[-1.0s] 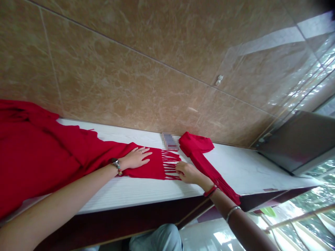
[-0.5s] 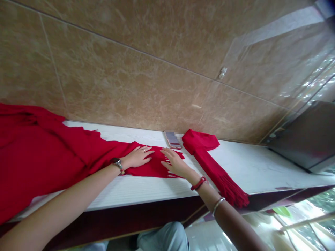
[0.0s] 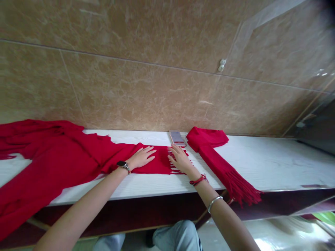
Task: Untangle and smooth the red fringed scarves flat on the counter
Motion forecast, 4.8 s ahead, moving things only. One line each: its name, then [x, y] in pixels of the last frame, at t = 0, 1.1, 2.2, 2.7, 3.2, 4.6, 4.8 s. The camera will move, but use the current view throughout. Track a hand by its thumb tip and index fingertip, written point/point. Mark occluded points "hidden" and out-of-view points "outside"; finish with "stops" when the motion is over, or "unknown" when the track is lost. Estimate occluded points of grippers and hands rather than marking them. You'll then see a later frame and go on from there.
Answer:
left hand: [154, 157]/[156, 151] [151, 157]/[154, 152] [124, 171]/[135, 166] [129, 167]/[134, 166] [129, 169]/[134, 167] [132, 172]/[137, 174] [133, 175]/[140, 176]
right hand: [169, 156]/[168, 148] [170, 156]/[169, 151] [158, 170]/[146, 167] [158, 165]/[153, 164] [170, 165]/[167, 167] [161, 172]/[161, 174] [161, 174]/[154, 174]

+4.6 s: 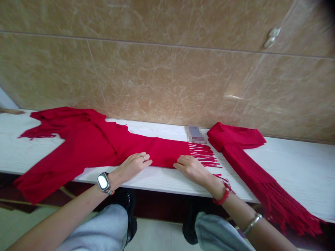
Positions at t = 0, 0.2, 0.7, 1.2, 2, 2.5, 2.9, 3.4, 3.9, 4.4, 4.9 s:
left hand: [145, 162]/[150, 165] [146, 166]/[153, 168] [146, 163]/[152, 164] [147, 167]/[154, 167] [157, 171]/[163, 169] [145, 164]/[146, 163] [157, 159]/[160, 156] [157, 163]/[152, 151] [153, 165]/[146, 150] [153, 166]/[142, 150] [152, 166]/[142, 150]
right hand: [176, 167]/[176, 169] [175, 169]/[168, 168] [166, 167]/[164, 166] [170, 167]/[166, 166] [187, 175]/[176, 167] [171, 170]/[167, 158] [169, 164]/[168, 152] [166, 164]/[162, 155] [167, 158]/[160, 157] [165, 151]/[157, 148] [156, 153]/[152, 150]

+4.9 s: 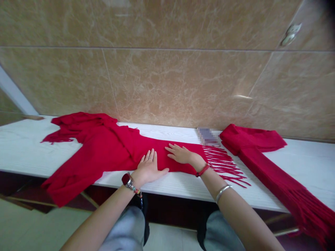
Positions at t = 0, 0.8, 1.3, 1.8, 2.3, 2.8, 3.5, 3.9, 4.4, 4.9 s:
left hand: [168, 169]/[155, 152] [167, 169]/[155, 153] [178, 165]/[170, 150] [177, 168]/[171, 154] [177, 150]/[175, 142] [171, 147]/[165, 141] [166, 169]/[170, 160] [162, 161]/[167, 162] [162, 163]/[168, 166] [164, 167]/[166, 170]
right hand: [169, 156]/[164, 153] [188, 163]/[183, 154] [181, 157]/[180, 149] unknown

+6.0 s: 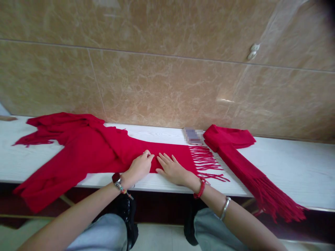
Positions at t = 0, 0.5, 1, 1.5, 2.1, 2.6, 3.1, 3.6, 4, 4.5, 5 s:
red fringed scarf: [114, 149] [114, 149] [114, 149] [114, 149] [114, 149] [116, 148] [115, 149] [125, 151] [133, 154] [120, 149] [120, 157]
left hand: [149, 160]/[154, 157] [153, 165]/[154, 154] [153, 165]/[154, 154] [152, 164]/[154, 154] [163, 168]/[163, 153] [162, 167]/[163, 152] [162, 165]/[161, 151] [175, 169]/[172, 151] [189, 167]/[185, 151] [145, 161]/[149, 149] [99, 148]/[88, 137]
right hand: [157, 169]/[156, 156] [194, 170]/[189, 168] [176, 165]/[177, 153] [191, 150]/[189, 148] [186, 147]/[184, 143] [187, 147]/[185, 144] [188, 145]/[187, 145] [206, 135]/[205, 136] [217, 130]/[215, 130] [189, 147]/[187, 144] [168, 165]/[163, 157]

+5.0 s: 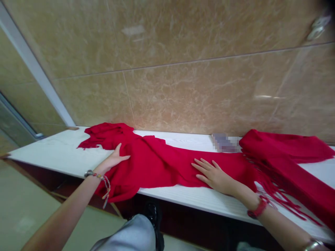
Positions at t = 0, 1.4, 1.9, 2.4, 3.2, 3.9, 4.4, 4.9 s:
red fringed scarf: [147, 160] [151, 164] [147, 164] [148, 163] [149, 162] [140, 162] stops
left hand: [131, 152]/[123, 142] [125, 134]/[125, 125] [128, 144]/[131, 147] unknown
right hand: [197, 175]/[191, 164] [198, 174]/[192, 164] [198, 174]/[193, 165] [198, 174]/[193, 165] [200, 176]/[194, 167] [200, 185]/[193, 172] [204, 181]/[193, 177] [212, 181]/[203, 181]

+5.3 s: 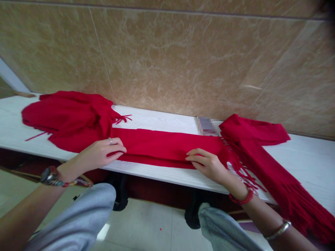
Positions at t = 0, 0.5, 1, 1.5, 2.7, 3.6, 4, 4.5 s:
left hand: [123, 153]/[126, 155] [122, 156]/[124, 159] [124, 159]/[122, 161] [155, 146]/[157, 138] [153, 139]/[157, 139] [157, 132]/[156, 131] [156, 132]/[156, 131] [161, 132]/[162, 132]
right hand: [191, 161]/[183, 162] [192, 165]/[185, 168] [192, 170]/[187, 172] [167, 156]/[168, 141] [168, 159]/[167, 146] [168, 158]/[167, 146] unknown

